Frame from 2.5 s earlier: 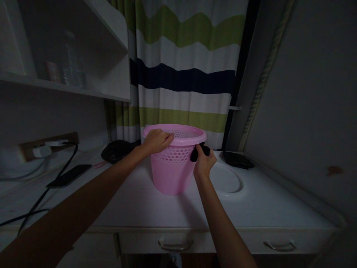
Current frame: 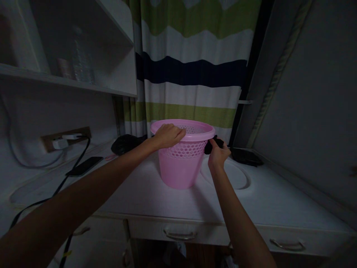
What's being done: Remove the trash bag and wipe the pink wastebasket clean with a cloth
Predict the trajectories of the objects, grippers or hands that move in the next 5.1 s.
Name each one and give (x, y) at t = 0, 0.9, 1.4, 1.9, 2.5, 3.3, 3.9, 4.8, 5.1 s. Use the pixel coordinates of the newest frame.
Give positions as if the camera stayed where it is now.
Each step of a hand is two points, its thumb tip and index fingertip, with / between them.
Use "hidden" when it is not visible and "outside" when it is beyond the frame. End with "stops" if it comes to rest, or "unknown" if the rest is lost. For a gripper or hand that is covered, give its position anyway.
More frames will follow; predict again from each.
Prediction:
black cloth: (213, 145) (210, 146) (197, 150) (205, 147) (199, 148) (198, 150) (213, 142) (212, 146) (195, 150)
left hand: (185, 132)/(178, 136) (189, 133)/(183, 136) (205, 129)/(197, 134) (178, 130)/(171, 139) (188, 133)/(181, 139) (191, 134)/(181, 140) (190, 134)/(181, 142) (192, 133)/(183, 141) (196, 133)/(187, 138)
right hand: (211, 139)/(214, 138) (209, 139)/(212, 139) (196, 142)/(200, 141) (205, 141)/(208, 140) (197, 140)/(202, 140) (196, 142)/(200, 143) (212, 134)/(216, 135) (211, 138)/(215, 137) (194, 143)/(199, 142)

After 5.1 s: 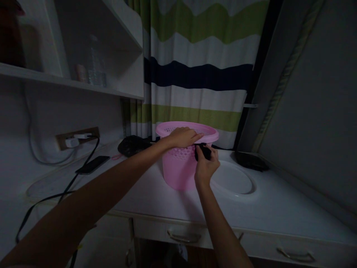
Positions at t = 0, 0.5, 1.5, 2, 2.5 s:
black cloth: (202, 152) (216, 150) (210, 151) (213, 150) (217, 153)
left hand: (204, 135)/(194, 141) (203, 136)/(195, 141) (183, 135)/(179, 142) stops
right hand: (202, 146)/(206, 145) (216, 142)/(218, 142) (208, 145)/(211, 144) (211, 144)/(214, 144) (217, 148)/(220, 149)

